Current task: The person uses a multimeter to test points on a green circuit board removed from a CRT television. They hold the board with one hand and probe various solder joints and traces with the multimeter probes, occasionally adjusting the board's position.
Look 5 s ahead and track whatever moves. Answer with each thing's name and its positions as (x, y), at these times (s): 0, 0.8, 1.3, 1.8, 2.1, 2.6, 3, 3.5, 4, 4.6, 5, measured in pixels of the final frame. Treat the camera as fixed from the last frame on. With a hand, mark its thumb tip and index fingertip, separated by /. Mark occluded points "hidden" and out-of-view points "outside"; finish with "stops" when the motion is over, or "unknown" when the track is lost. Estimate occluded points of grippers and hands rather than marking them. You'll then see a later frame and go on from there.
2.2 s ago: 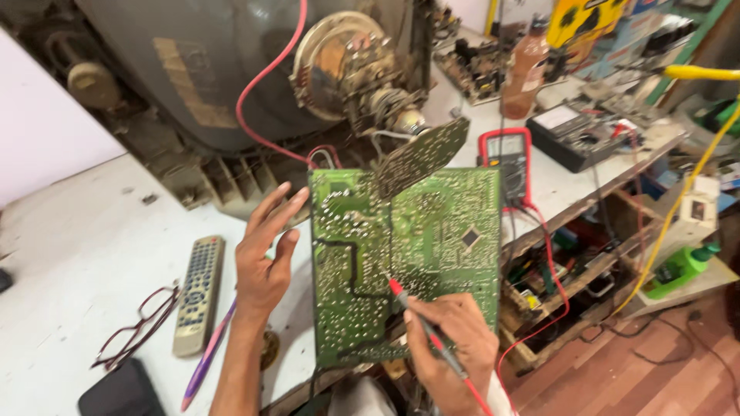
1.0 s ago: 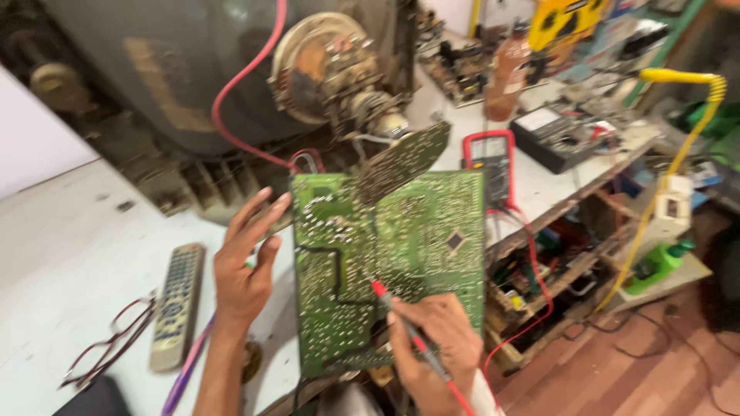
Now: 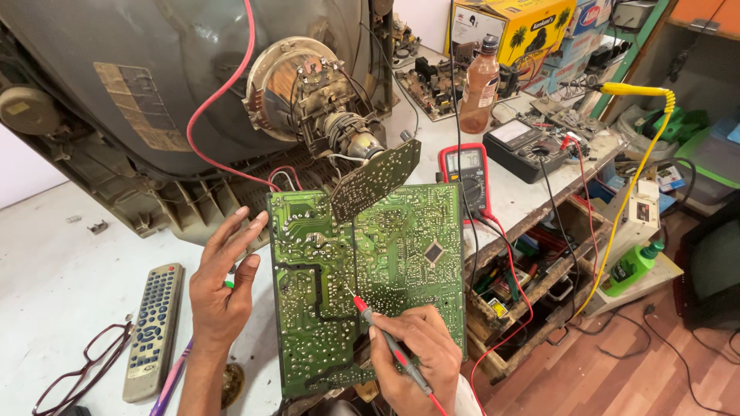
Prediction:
red and grey multimeter probe: (393, 346) (393, 345) (393, 345) (393, 346) (393, 345) (392, 346) (391, 347) (405, 342) (421, 311) (431, 298) (433, 291)
right hand: (376, 329)/(376, 312) (376, 329)/(376, 313) (376, 329)/(377, 313) (376, 330)/(376, 314) (375, 330)/(376, 314) (375, 330)/(376, 314) (374, 330)/(373, 317) (387, 321)/(388, 306) (403, 291)/(409, 279) (413, 279)/(418, 263) (417, 270)/(422, 257)

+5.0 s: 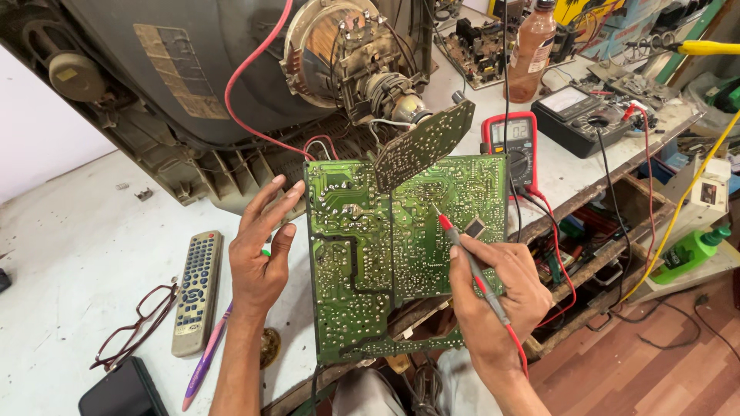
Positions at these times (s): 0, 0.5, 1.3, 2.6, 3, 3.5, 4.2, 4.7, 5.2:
red and grey multimeter probe: (474, 270) (476, 264) (475, 263) (473, 255) (472, 257) (473, 256) (473, 254) (473, 255) (438, 270)
right hand: (458, 248)/(465, 234) (458, 245)/(465, 228) (459, 242)/(462, 226) (457, 238)/(464, 221) (456, 239)/(462, 223) (457, 238)/(463, 222) (458, 235)/(463, 221) (456, 235)/(462, 222) (421, 252)/(428, 238)

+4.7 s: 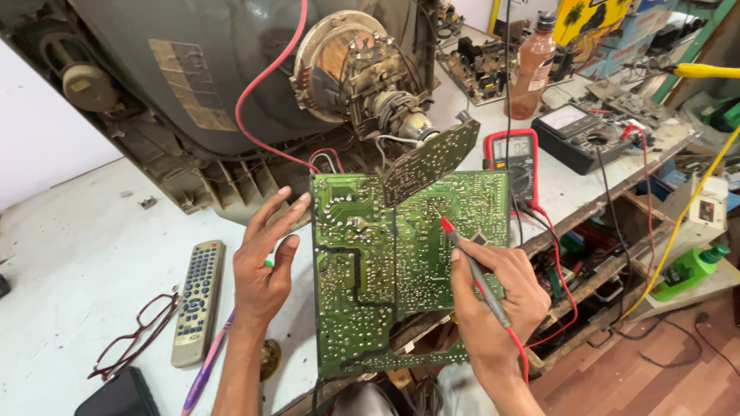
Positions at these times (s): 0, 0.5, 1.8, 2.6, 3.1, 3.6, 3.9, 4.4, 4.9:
red and grey multimeter probe: (475, 272) (441, 286) (413, 310) (439, 316) stops
right hand: (459, 252)/(465, 239) (424, 268)/(431, 254) (395, 293)/(398, 281) (421, 295)/(426, 285) (422, 293)/(426, 282) (420, 295)/(425, 286) (420, 297)/(423, 291) (419, 297)/(422, 289) (423, 294)/(428, 285)

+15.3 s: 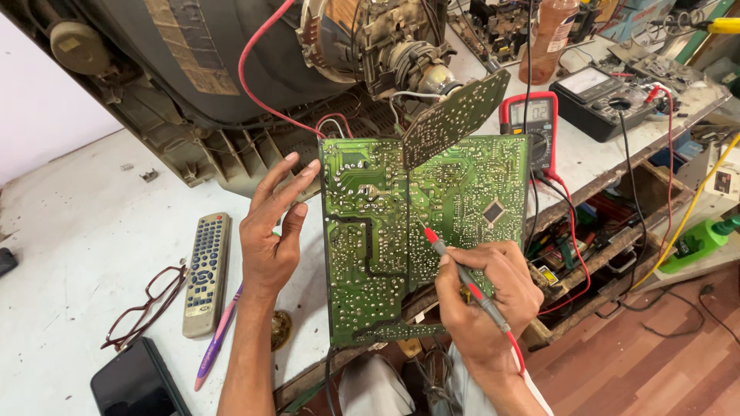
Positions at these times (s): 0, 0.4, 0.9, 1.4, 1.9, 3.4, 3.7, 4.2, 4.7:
red and grey multimeter probe: (467, 280) (469, 283) (472, 284) (474, 285) (479, 283) (481, 284) (481, 284) (469, 283) (469, 284)
right hand: (448, 256)/(452, 250) (452, 259)/(455, 254) (455, 261)/(458, 256) (456, 260)/(459, 256) (461, 259)/(464, 254) (463, 261)/(469, 256) (464, 261)/(469, 255) (451, 261)/(456, 257) (452, 261)/(457, 257)

